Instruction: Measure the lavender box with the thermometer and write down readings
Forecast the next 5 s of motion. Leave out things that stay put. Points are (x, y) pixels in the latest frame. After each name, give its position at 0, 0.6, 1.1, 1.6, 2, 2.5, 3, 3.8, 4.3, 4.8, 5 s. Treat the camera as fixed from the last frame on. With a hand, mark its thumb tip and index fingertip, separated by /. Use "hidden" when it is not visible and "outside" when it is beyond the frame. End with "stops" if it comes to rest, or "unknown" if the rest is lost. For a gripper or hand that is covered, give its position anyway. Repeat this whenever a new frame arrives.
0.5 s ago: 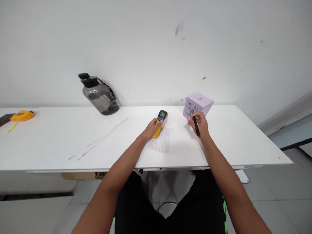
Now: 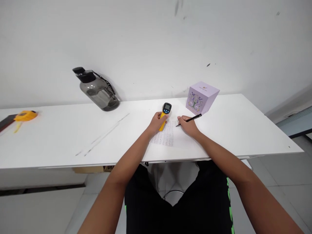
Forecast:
yellow infrared thermometer: (165, 115) (164, 115) (164, 115) (164, 115) (163, 114) (162, 113) stops
black pen: (189, 120) (185, 121) (187, 120) (186, 121) (187, 120) (189, 120) (191, 119) (176, 124) (173, 123) stops
left hand: (167, 114)/(164, 114) (168, 114)/(164, 113) (168, 114)/(164, 113) (168, 114)/(164, 113) (167, 113)/(163, 113) (166, 112)/(163, 113) (166, 112)/(163, 113) (166, 111)/(163, 114) (158, 108)/(162, 111) (162, 109)/(162, 112) (167, 116)/(164, 115)
right hand: (177, 117)/(181, 124) (175, 119)/(179, 126) (176, 118)/(181, 125) (176, 118)/(180, 125) (177, 118)/(181, 124) (177, 118)/(182, 124) (179, 116)/(182, 123) (183, 118)/(178, 111) (196, 106)/(225, 95) (194, 108)/(215, 98) (193, 108)/(214, 100)

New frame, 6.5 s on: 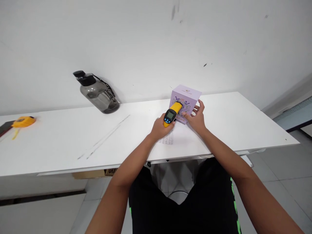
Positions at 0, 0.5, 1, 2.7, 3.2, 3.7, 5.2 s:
yellow infrared thermometer: (172, 114) (172, 114) (172, 114) (164, 110) (165, 109) (165, 109) (158, 107)
lavender box: (185, 103) (185, 103) (185, 103) (195, 100) stops
left hand: (174, 123)/(171, 117) (174, 123)/(171, 120) (173, 123)/(171, 119) (171, 116)/(165, 111) (171, 116)/(166, 111) (170, 116)/(166, 111) (166, 112)/(158, 108)
right hand: (182, 113)/(197, 99) (181, 113)/(197, 99) (182, 113)/(197, 99) (190, 108)/(207, 97) (189, 108)/(207, 97) (190, 108)/(206, 96) (178, 121)/(183, 121)

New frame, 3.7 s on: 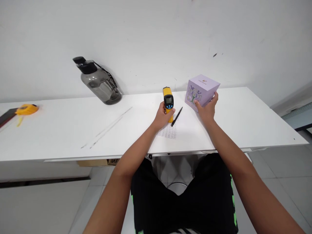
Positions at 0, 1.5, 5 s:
yellow infrared thermometer: (168, 102) (161, 99) hidden
black pen: (177, 116) (181, 113) (192, 113)
left hand: (174, 109)/(170, 104) (170, 105)/(161, 100) unknown
right hand: (195, 102)/(213, 89) (182, 115)/(187, 115) (178, 114)/(182, 120)

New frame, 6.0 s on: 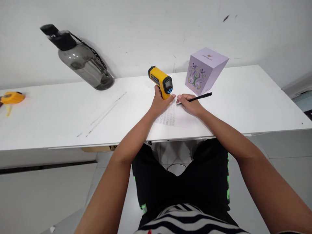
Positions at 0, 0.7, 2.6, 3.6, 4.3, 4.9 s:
yellow infrared thermometer: (162, 82) (162, 82) (162, 82) (173, 91) stops
black pen: (195, 98) (182, 104) (174, 103) stops
lavender box: (205, 71) (205, 71) (202, 74) (192, 70) (191, 71) (191, 72)
right hand: (177, 95)/(177, 103) (181, 99)/(179, 92) (195, 84)/(216, 71) (185, 89)/(206, 69) stops

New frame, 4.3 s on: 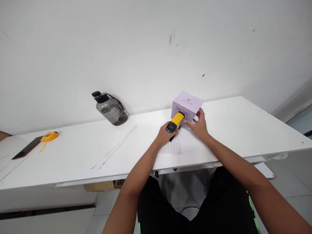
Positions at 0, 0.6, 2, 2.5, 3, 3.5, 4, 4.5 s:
yellow infrared thermometer: (175, 123) (175, 122) (175, 122) (169, 118) (168, 117) stops
lavender box: (186, 107) (186, 108) (190, 106) (197, 107) stops
left hand: (178, 130)/(175, 126) (178, 130)/(175, 126) (179, 129)/(175, 124) (175, 123)/(169, 120) (174, 122)/(168, 120) (172, 121)/(167, 120) stops
right hand: (183, 121)/(197, 105) (183, 122)/(198, 105) (186, 119)/(203, 104) (192, 115)/(209, 105) (193, 114)/(210, 105) (193, 114)/(210, 105) (193, 115)/(210, 105) (188, 122)/(184, 116)

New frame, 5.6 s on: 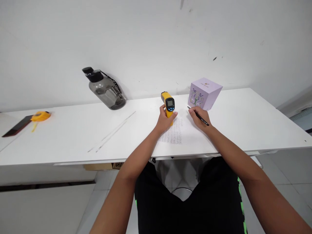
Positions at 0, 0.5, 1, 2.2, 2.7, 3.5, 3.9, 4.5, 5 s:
black pen: (199, 116) (198, 117) (196, 117) (197, 119) (191, 124) (197, 122) (195, 116) stops
left hand: (176, 112)/(168, 106) (179, 115)/(171, 107) (180, 115)/(175, 114) (178, 114)/(174, 113) stops
right hand: (189, 109)/(189, 113) (188, 109)/(193, 99) (187, 111)/(185, 107) (185, 112)/(185, 114) (183, 127)/(182, 115) (185, 113)/(186, 114) (180, 115)/(182, 123) stops

